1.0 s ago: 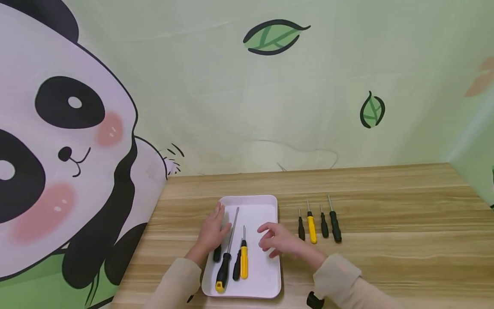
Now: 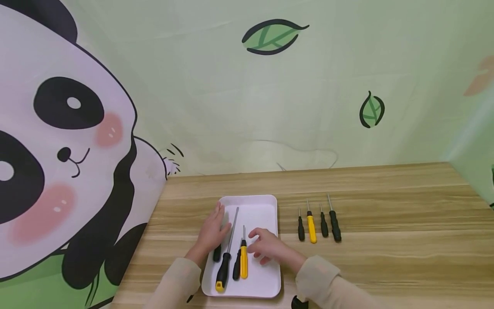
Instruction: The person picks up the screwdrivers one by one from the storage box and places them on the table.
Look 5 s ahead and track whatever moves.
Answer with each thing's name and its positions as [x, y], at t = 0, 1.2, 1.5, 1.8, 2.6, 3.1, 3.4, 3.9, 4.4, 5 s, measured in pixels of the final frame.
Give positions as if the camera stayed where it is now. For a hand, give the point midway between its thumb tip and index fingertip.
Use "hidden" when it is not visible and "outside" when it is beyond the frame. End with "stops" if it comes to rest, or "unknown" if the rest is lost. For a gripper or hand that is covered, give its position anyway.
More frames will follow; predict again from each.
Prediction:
yellow-handled screwdriver: [244, 256] [244, 256] [245, 256] [245, 256] [247, 256] [247, 256] [247, 254] [248, 251] [249, 243] [250, 235]
right hand: [244, 238] [241, 241] [241, 241] [242, 242] [243, 244] [243, 245] [243, 242] [243, 240] [244, 234] [246, 227]

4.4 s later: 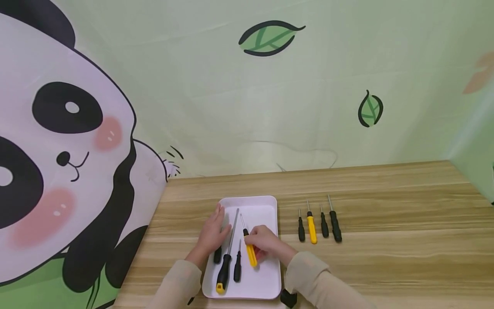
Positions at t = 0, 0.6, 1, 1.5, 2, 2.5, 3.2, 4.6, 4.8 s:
yellow-handled screwdriver: [249, 245] [250, 237] [255, 231] [260, 226] [266, 224] [271, 222] [280, 220] [306, 217] [311, 217]
right hand: [244, 235] [246, 228] [250, 224] [256, 219] [260, 215] [266, 213] [274, 210] [298, 207] [302, 206]

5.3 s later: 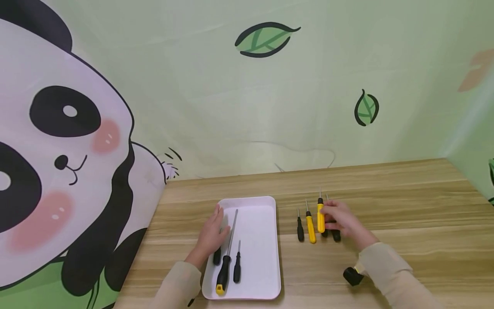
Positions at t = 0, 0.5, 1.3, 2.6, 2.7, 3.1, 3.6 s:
yellow-handled screwdriver: [320, 213] [331, 213] [342, 216] [345, 220] stops
right hand: [311, 203] [321, 203] [330, 208] [332, 211] stops

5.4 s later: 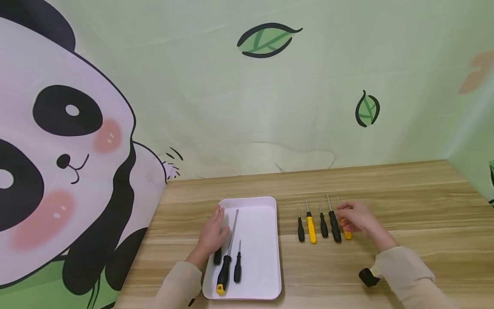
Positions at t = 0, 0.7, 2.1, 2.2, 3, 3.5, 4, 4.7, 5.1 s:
right hand: [326, 206] [314, 207] [285, 213] [283, 214] [266, 224] [254, 232] [246, 237] [240, 245] [238, 247]

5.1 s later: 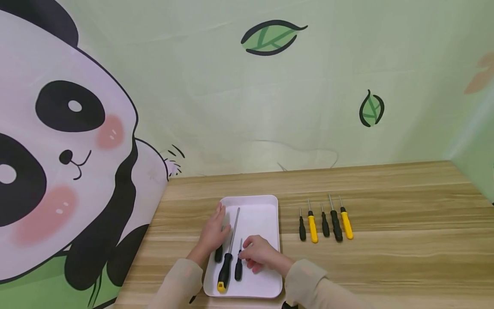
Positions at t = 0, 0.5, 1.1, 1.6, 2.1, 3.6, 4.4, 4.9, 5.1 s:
small black screwdriver: [239, 262] [240, 262] [239, 262] [240, 262] [241, 263] [243, 259] [247, 255] [249, 249] [251, 246]
right hand: [239, 245] [237, 245] [238, 247] [239, 247] [239, 252] [241, 247] [243, 240] [246, 236] [247, 234]

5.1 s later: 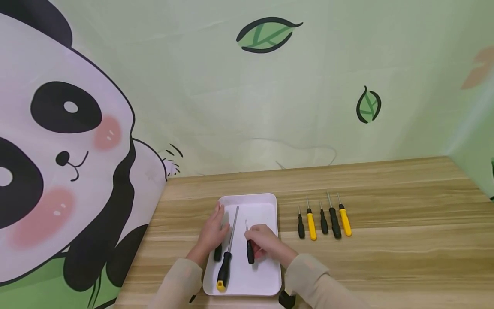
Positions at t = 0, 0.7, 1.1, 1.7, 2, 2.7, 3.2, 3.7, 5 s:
small black screwdriver: [249, 245] [254, 234] [259, 229] [268, 223] [274, 221] [285, 219] [296, 218] [303, 216] [328, 210]
right hand: [245, 232] [250, 224] [254, 219] [262, 213] [266, 211] [278, 209] [288, 208] [295, 209] [318, 199]

